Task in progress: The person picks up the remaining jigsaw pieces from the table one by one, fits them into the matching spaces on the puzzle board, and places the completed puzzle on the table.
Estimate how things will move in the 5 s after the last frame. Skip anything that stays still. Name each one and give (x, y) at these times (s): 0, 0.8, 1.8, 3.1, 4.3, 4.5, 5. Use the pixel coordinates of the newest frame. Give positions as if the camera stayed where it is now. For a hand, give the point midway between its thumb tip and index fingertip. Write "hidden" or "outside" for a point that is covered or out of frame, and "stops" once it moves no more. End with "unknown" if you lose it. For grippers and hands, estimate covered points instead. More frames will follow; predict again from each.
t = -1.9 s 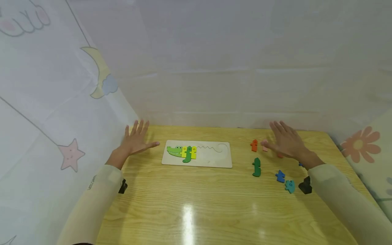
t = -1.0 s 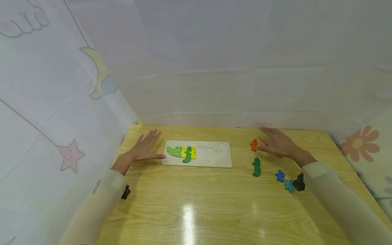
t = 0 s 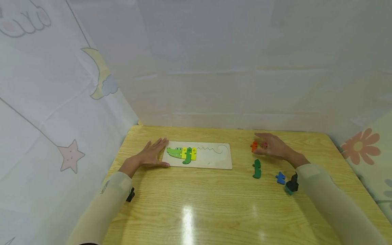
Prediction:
orange jigsaw piece: (254, 147) (255, 146) (254, 145) (243, 141) (233, 141) (230, 141) (226, 141)
right hand: (259, 143) (259, 147) (258, 145) (247, 142) (237, 142) (234, 142) (229, 142)

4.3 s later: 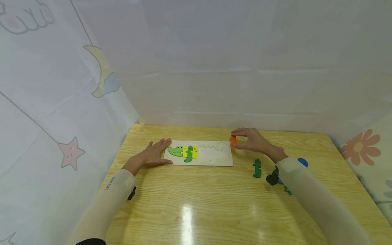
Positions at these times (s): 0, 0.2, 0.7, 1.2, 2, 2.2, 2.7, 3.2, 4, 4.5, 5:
orange jigsaw piece: (233, 140) (231, 140) (226, 141) (222, 141) (214, 144) (212, 145) (208, 147) (205, 149) (202, 151) (200, 152) (199, 153)
right hand: (237, 141) (234, 141) (229, 141) (225, 142) (217, 145) (215, 146) (210, 148) (208, 150) (204, 152) stops

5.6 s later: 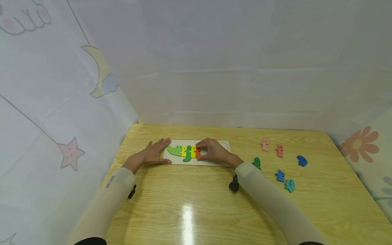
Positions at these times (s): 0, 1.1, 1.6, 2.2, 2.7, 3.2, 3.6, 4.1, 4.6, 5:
right hand: (200, 154) (200, 153) (204, 151) (209, 149) (214, 148) (221, 146) (225, 144) (233, 142) (242, 141) (248, 141)

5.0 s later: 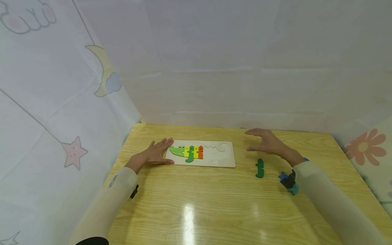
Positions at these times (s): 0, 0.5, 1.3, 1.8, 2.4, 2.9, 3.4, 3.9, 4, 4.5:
right hand: (251, 142) (258, 141) (267, 141) (270, 143) stops

